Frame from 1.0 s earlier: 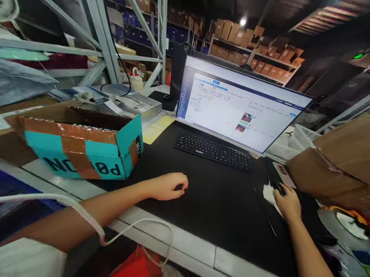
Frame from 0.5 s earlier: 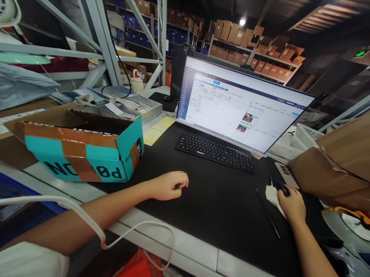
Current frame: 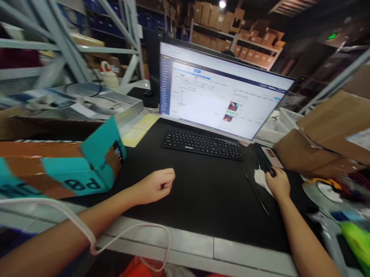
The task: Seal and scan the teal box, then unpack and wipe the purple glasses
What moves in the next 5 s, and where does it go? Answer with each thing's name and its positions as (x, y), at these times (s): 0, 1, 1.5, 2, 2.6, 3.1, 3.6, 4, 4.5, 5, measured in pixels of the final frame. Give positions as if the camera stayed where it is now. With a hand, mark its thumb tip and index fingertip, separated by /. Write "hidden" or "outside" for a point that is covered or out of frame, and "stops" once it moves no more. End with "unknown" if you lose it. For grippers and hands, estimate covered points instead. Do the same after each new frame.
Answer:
left hand: (169, 186)/(162, 189) (172, 186)/(166, 191) (174, 190)/(178, 192) (170, 180)/(167, 182) (164, 173)/(159, 172) (160, 177)/(159, 174) (167, 183)/(163, 184) (160, 184)/(159, 183) (163, 182)/(161, 181) (162, 180)/(163, 180)
right hand: (268, 172)/(270, 168) (266, 155)/(272, 152) unknown

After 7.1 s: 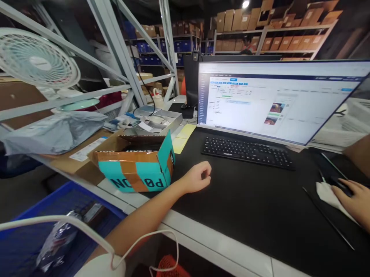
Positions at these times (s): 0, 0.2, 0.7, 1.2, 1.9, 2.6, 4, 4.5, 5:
left hand: (209, 178)/(206, 177) (209, 177)/(208, 176) (209, 176)/(208, 175) (211, 181)/(208, 182) (211, 174)/(207, 176) (212, 183)/(210, 185) (210, 176)/(206, 176) (211, 176)/(203, 177) (208, 173)/(206, 174)

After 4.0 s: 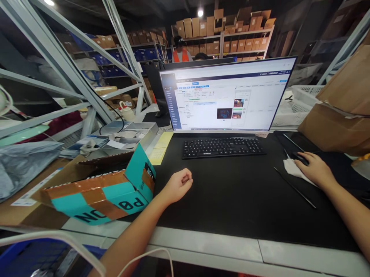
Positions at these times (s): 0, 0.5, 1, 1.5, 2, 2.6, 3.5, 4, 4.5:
left hand: (192, 180)/(188, 182) (193, 180)/(185, 184) (190, 178)/(188, 180) (193, 182)/(191, 184) (194, 182)/(193, 184) stops

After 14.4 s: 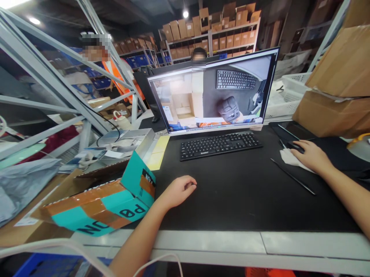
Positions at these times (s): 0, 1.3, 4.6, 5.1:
left hand: (195, 186)/(196, 186) (195, 186)/(196, 186) (115, 210)/(112, 184) (120, 213)/(120, 180)

